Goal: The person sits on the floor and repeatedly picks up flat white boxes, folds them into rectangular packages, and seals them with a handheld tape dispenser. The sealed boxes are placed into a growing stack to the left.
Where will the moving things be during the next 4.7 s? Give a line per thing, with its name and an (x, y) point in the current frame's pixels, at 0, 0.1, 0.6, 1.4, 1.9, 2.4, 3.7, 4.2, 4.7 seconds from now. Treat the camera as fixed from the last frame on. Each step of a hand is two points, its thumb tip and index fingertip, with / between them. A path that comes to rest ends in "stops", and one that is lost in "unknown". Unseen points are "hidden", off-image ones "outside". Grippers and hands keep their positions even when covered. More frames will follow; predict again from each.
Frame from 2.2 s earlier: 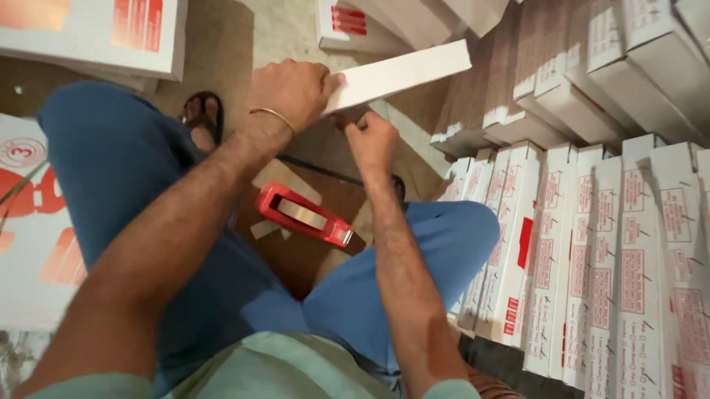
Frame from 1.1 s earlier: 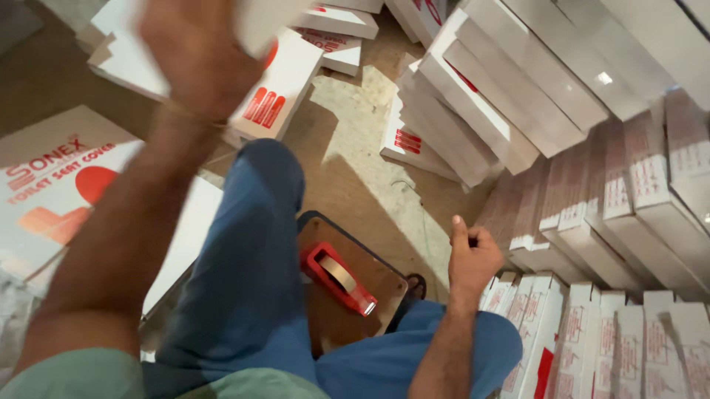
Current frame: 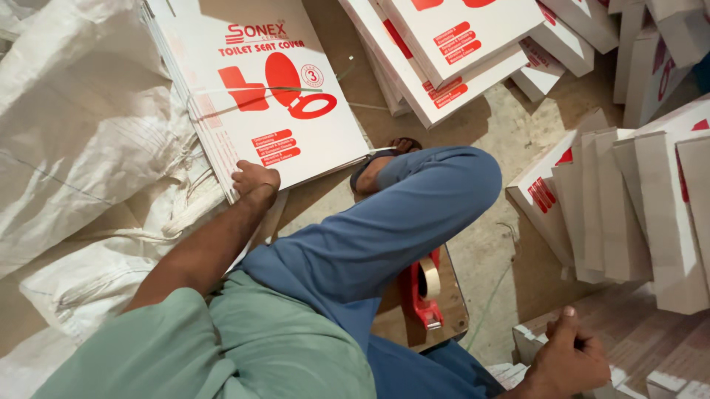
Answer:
white toilet seat cover box: (266, 89) (266, 87) (277, 87) (312, 38) (644, 240) (614, 310) (556, 250) (594, 272) (602, 283)
left hand: (269, 171)/(243, 166) (271, 169)/(243, 167) (269, 162)/(242, 169) (351, 106)/(346, 110) (590, 135)/(617, 137) (565, 215)/(584, 182) (526, 341)/(526, 344) (554, 174)/(549, 152) (527, 193)/(520, 171)
right hand: (564, 312)/(555, 325) (564, 313)/(553, 327) (560, 310)/(549, 325) (555, 305)/(549, 320) (575, 322)/(654, 348) (566, 344)/(572, 341) (551, 286)/(560, 303) (566, 270)/(573, 288) (597, 334)/(624, 346)

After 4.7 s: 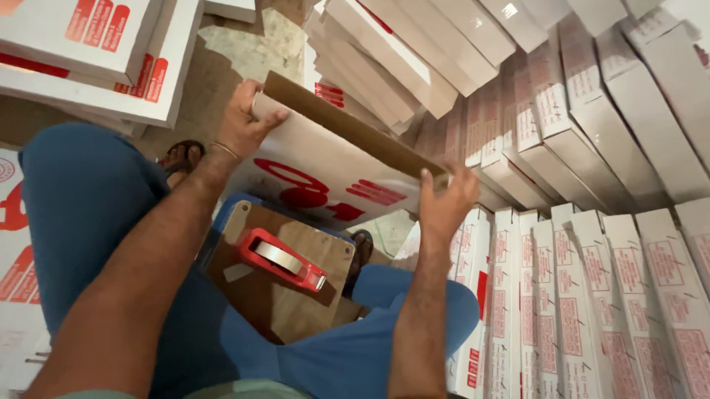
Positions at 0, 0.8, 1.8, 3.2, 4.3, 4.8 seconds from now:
white toilet seat cover box: (333, 161) (333, 161) (330, 173) (334, 156) (331, 131) (320, 130)
left hand: (281, 112)/(264, 96) (255, 104)/(261, 82) (361, 201)/(396, 186) (369, 173)/(395, 157) (331, 149)/(339, 89) (293, 156)/(296, 93)
right hand: (421, 170)/(440, 162) (427, 189)/(443, 176) (435, 180)/(425, 191) (388, 200)/(388, 206) (326, 255)/(323, 247) (325, 275)/(331, 274)

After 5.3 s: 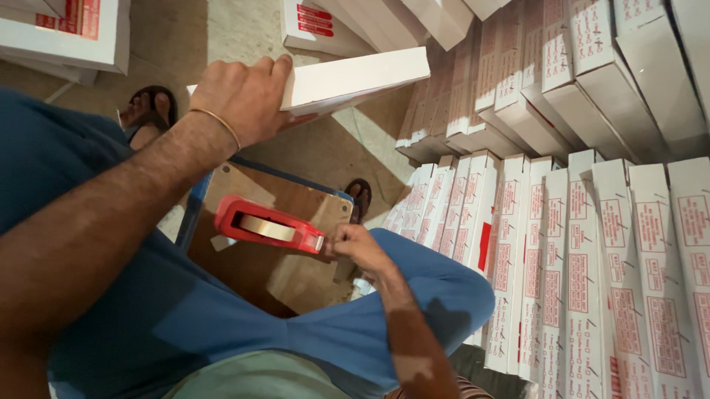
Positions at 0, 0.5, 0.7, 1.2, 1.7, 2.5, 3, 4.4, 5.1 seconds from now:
white toilet seat cover box: (311, 89) (321, 99) (326, 98) (331, 103) (307, 102) outside outside stops
white toilet seat cover box: outside outside outside outside outside outside outside hidden (308, 156)
left hand: (291, 117)/(282, 57) (290, 118)/(290, 74) (292, 122)/(292, 68) (321, 108)/(292, 100) (249, 87)/(237, 40) outside (63, 302)/(59, 272) outside (332, 140)/(364, 117)
right hand: (327, 247)/(337, 248) (318, 147)/(320, 150) (302, 116)/(301, 128) (307, 128)/(304, 131) (355, 144)/(366, 161) (368, 156)/(379, 174) (355, 157)/(369, 174) (363, 164)/(390, 146) (364, 167)/(370, 159)

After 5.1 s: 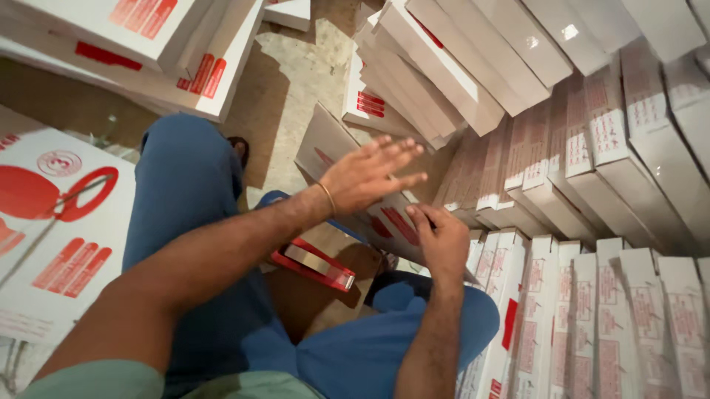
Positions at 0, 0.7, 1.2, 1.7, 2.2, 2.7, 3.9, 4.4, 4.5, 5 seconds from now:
white toilet seat cover box: (372, 194) (332, 187) (335, 196) (368, 192) (391, 175) (381, 183) (378, 169) (395, 168) (400, 169) (410, 183)
left hand: (393, 185)/(424, 171) (390, 222)/(401, 221) (372, 130)/(362, 106) (348, 130)/(345, 121) (341, 111)/(339, 116) (321, 106)/(332, 107) (404, 197)/(433, 171) (410, 203)/(440, 179) (409, 205)/(440, 179) (411, 196)/(442, 187)
right hand: (414, 211)/(419, 207) (419, 200)/(433, 210) (402, 169)/(418, 180) (463, 199)/(480, 197) (484, 220)/(479, 208) (483, 226)/(486, 224) (340, 277)/(346, 266) (361, 297)/(372, 301) (354, 297)/(360, 299) (436, 211)/(428, 219)

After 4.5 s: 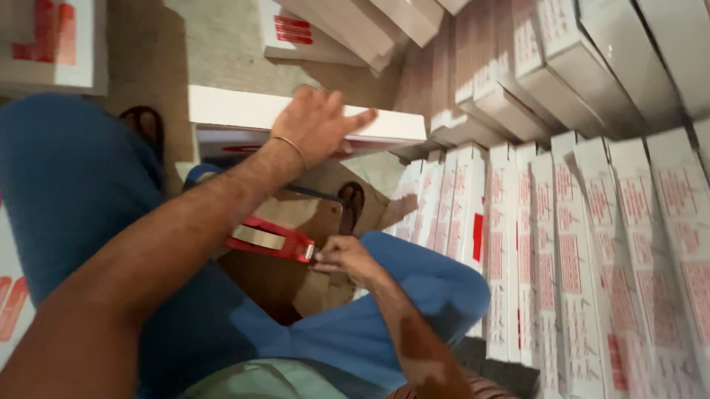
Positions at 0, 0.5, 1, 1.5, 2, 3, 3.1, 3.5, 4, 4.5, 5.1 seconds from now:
white toilet seat cover box: (302, 124) (303, 137) (295, 133) (280, 76) (289, 79) (298, 89) (303, 75) (217, 33) outside outside outside
white toilet seat cover box: (11, 288) (11, 288) (11, 288) (11, 288) (11, 288) (11, 288) (11, 288) (11, 288) (11, 288) outside outside
left hand: (346, 150)/(371, 112) (343, 142)/(374, 121) (345, 137)/(377, 118) (245, 89)/(238, 29) (253, 94)/(261, 45) (261, 107)/(289, 74) (263, 109)/(284, 75) (148, 66)/outside unknown
right hand: (321, 256)/(328, 257) (377, 149)/(372, 160) (356, 154)/(356, 168) (292, 248)/(289, 240) (318, 253)/(329, 254) (288, 107)/(285, 115) (285, 109)/(289, 116) (308, 126)/(327, 140) (338, 128)/(349, 144) (357, 129)/(361, 144) (355, 129)/(359, 145)

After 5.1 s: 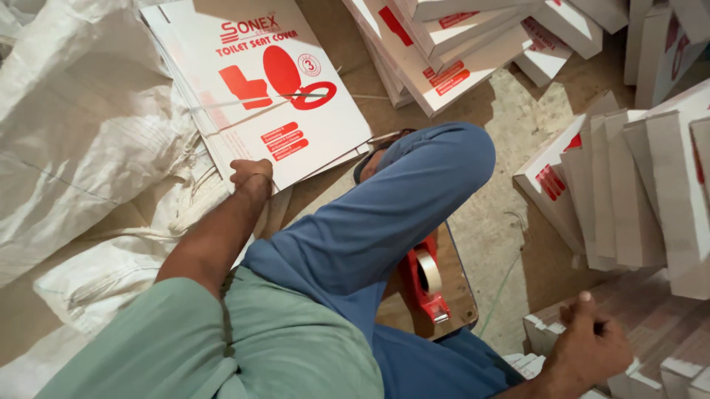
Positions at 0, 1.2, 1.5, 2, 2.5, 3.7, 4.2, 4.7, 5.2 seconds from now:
white toilet seat cover box: (268, 89) (548, 195) (561, 271) (544, 264) (551, 248) (534, 245) (529, 249) (528, 250) (521, 256)
left hand: (264, 167)/(238, 168) (597, 109)/(616, 111) (581, 199)/(610, 156) (570, 271)/(617, 295) (566, 285)/(574, 290) (528, 198)/(533, 175) (532, 184)/(518, 173) (520, 165)/(541, 156) (530, 197)/(523, 188)
right hand: (581, 299)/(570, 311) (625, 340)/(700, 369) (613, 346)/(625, 353) (596, 325)/(590, 333) (600, 298)/(610, 311) (624, 324)/(645, 341) (598, 334)/(604, 330) (601, 342)/(635, 346) (644, 388)/(596, 359)

